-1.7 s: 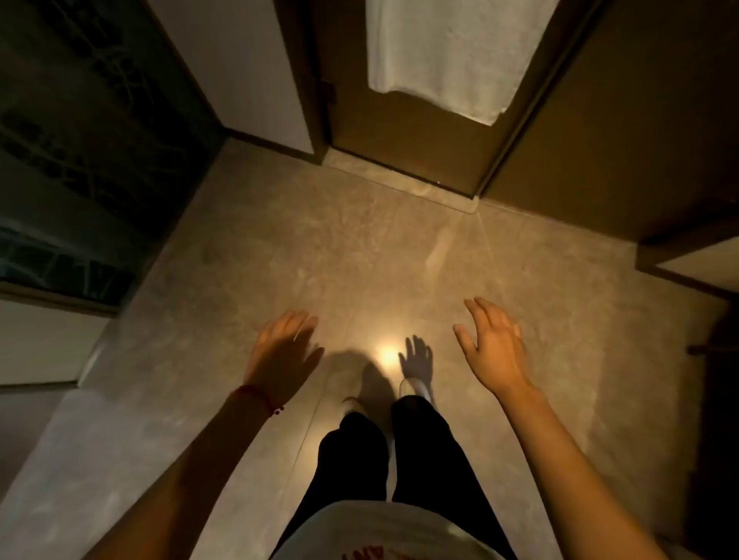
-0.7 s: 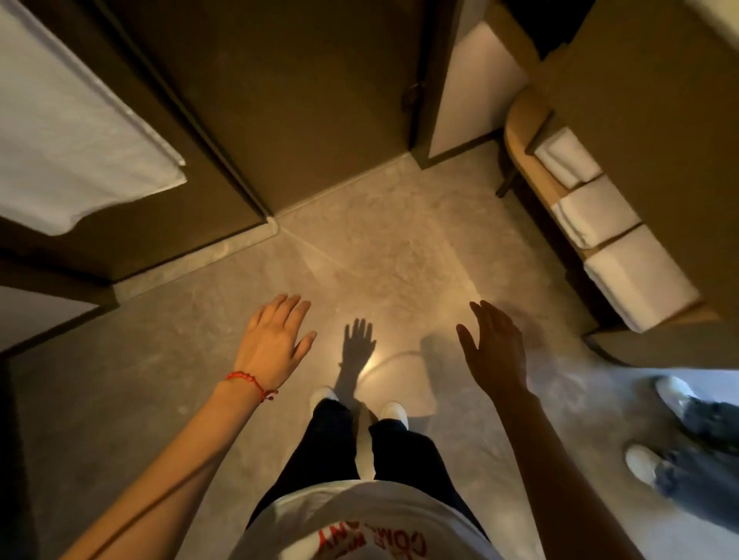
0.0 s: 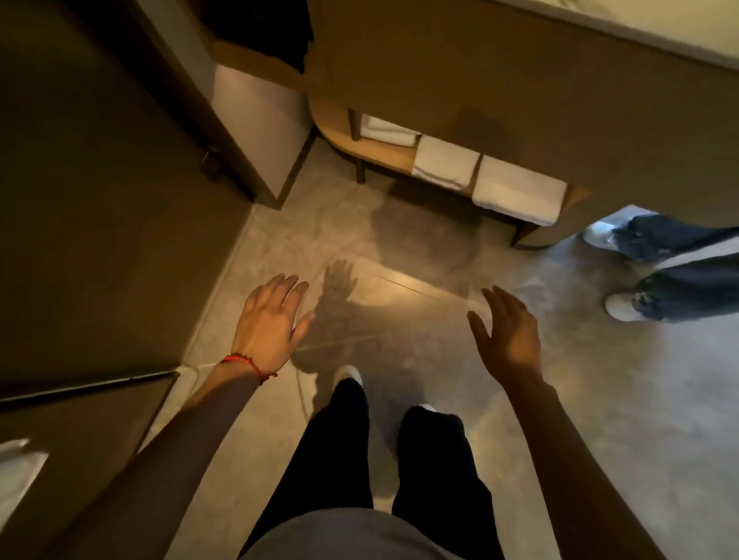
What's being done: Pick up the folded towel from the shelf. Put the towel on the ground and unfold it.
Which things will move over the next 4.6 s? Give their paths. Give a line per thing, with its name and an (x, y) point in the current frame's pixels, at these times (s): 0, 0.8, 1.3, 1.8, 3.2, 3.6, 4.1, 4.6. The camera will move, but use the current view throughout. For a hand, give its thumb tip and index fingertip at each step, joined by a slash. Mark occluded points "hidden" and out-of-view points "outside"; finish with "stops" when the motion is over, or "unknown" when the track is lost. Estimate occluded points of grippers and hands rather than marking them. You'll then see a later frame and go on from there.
white towel: (446, 162) (446, 162) (446, 162) (446, 159) (432, 199) (406, 219) (332, 268) (243, 397)
left hand: (311, 313)/(300, 294) (407, 216)/(400, 200) (416, 163)/(411, 155) (420, 166)/(418, 159) (414, 204)/(414, 182) (392, 232)/(384, 208) (313, 293)/(300, 265) (232, 426)/(212, 402)
right hand: (469, 311)/(484, 290) (472, 226)/(483, 212) (465, 178)/(472, 171) (456, 176)/(466, 166) (445, 208)/(455, 192) (418, 233)/(434, 212) (353, 280)/(361, 250) (271, 395)/(263, 365)

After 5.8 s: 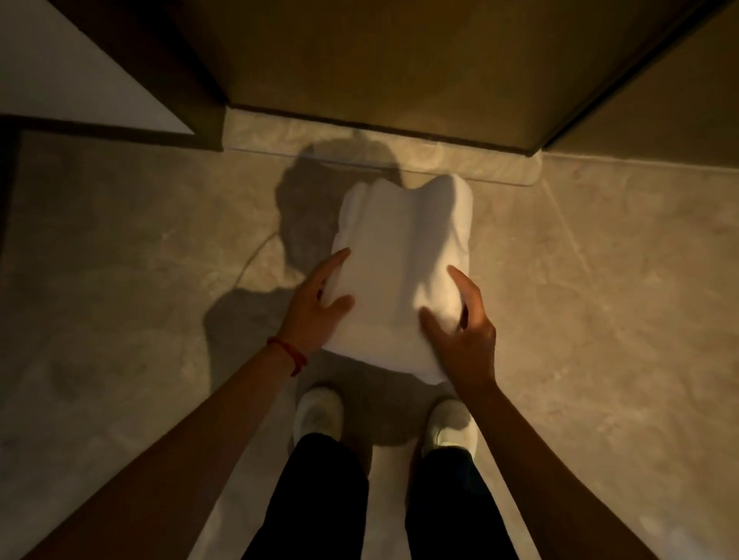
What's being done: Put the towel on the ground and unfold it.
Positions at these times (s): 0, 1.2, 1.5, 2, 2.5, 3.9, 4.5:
white towel: (400, 277) (363, 286) (363, 286) (363, 286) (368, 285) (388, 291) (414, 294)
left hand: (353, 295)/(346, 246) (324, 317)/(315, 311) (313, 342)/(303, 335) (343, 354)/(324, 351) (342, 328)/(325, 331) (420, 342)/(405, 337) (478, 361)/(474, 351)
right hand: (423, 304)/(449, 264) (386, 292)/(390, 275) (371, 243)/(372, 226) (357, 240)/(345, 228) (348, 237)/(331, 226) (450, 251)/(426, 234) (504, 254)/(486, 245)

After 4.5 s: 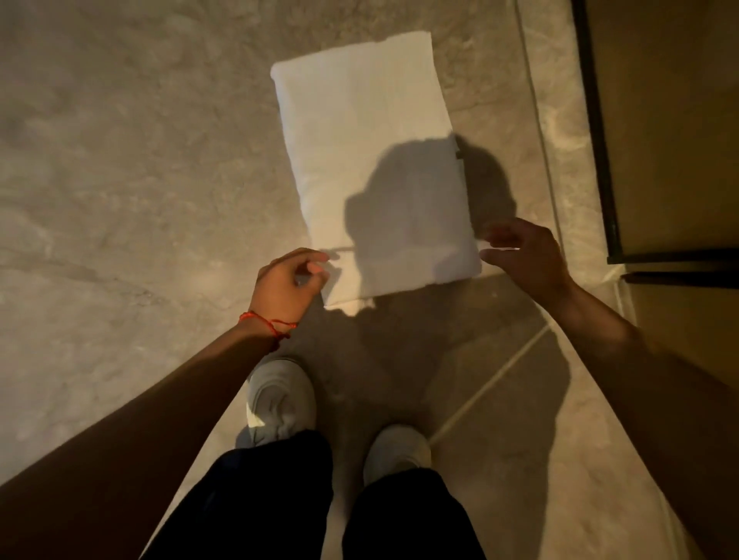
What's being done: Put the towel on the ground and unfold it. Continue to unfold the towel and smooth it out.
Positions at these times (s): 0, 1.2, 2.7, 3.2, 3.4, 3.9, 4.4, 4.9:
white towel: (376, 171) (376, 171) (369, 165) (322, 150) (293, 161) (277, 195) (258, 193) (269, 196)
left hand: (318, 265)/(330, 258) outside (388, 21)/(408, 10) (228, 7)/(256, 3) (148, 22)/(172, 36) (109, 98)/(133, 109) (57, 89)/(77, 94) outside
right hand: (478, 253)/(481, 229) (506, 226)/(524, 233) (440, 249)/(449, 243) (293, 288)/(291, 278) (198, 309)/(197, 303) (163, 328)/(171, 325) (127, 329)/(139, 329) outside/(38, 289)

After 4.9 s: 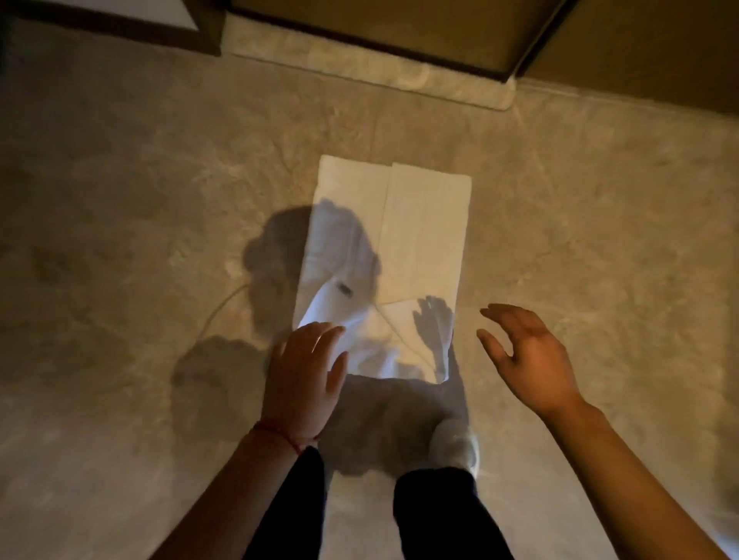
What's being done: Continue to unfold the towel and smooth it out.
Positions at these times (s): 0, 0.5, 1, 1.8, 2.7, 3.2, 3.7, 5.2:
white towel: (385, 271) (385, 271) (385, 271) (385, 271) (378, 267) (381, 265) (397, 268) (424, 282)
left hand: (347, 352)/(343, 332) (405, 294)/(373, 296) (453, 321)/(429, 331) (412, 275)/(398, 284) (395, 321)/(377, 312) (405, 344)/(402, 341) (441, 350)/(434, 353) (598, 381)/(563, 383)
right hand: (481, 327)/(482, 308) (565, 224)/(552, 237) (524, 155)/(507, 145) (416, 164)/(407, 164) (398, 173)/(393, 173) (413, 166)/(408, 167) (467, 159)/(462, 160) (630, 239)/(595, 231)

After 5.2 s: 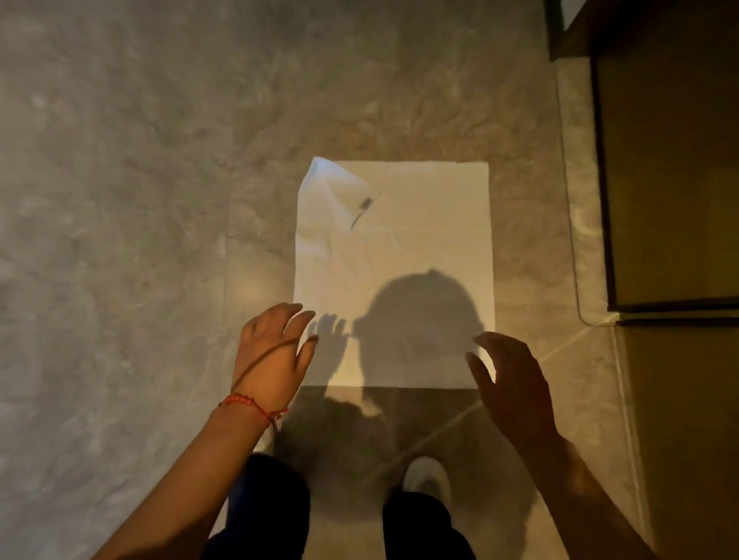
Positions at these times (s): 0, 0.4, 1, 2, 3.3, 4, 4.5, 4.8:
white towel: (395, 274) (395, 274) (395, 274) (395, 274) (395, 274) (388, 266) (387, 262) (387, 246)
left hand: (314, 338)/(309, 326) (190, 208)/(202, 198) outside/(210, 6) outside (431, 221)/(432, 235) (440, 228)/(443, 230) (445, 202)/(447, 205) (448, 161)/(451, 165)
right hand: (468, 351)/(471, 342) (393, 270)/(419, 265) (349, 104)/(381, 122) (394, 75)/(409, 104) (361, 213)/(356, 222) (343, 218)/(346, 226) (325, 190)/(325, 191) (325, 165)/(325, 161)

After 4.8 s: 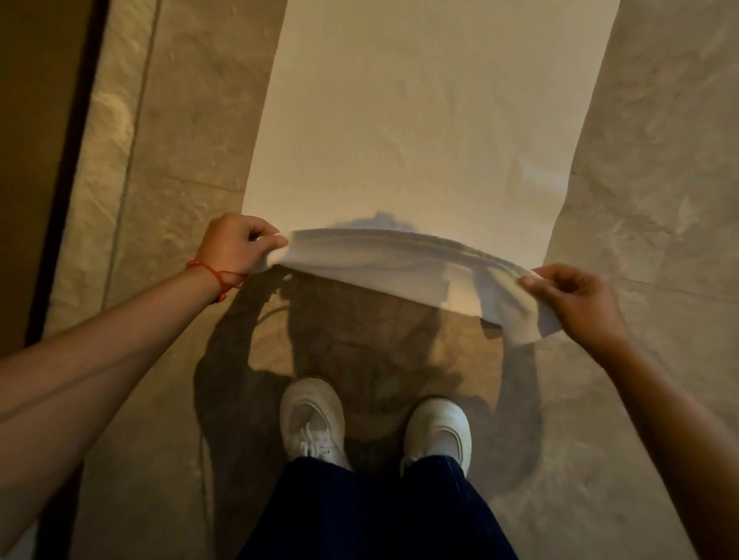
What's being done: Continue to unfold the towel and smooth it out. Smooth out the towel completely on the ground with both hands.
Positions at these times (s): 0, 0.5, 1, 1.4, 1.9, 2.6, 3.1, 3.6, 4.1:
white towel: (421, 144) (405, 188) (400, 216) (408, 185) (408, 185) (408, 185) (408, 185) (383, 216) (336, 232)
left hand: (285, 235)/(280, 233) (263, 320)/(263, 320) (263, 360)/(262, 355) (247, 410)/(242, 373) (244, 350)/(214, 329) (423, 346)/(390, 349) (366, 287)/(337, 297) (355, 298)/(320, 307) (305, 330)/(262, 336)
right hand: (520, 278)/(520, 281) (485, 375)/(483, 386) (464, 413)/(462, 411) (460, 379)/(462, 341) (542, 158)/(517, 152) (485, 171)/(461, 150) (417, 173)/(390, 133) (392, 203)/(362, 171) (340, 234)/(310, 201)

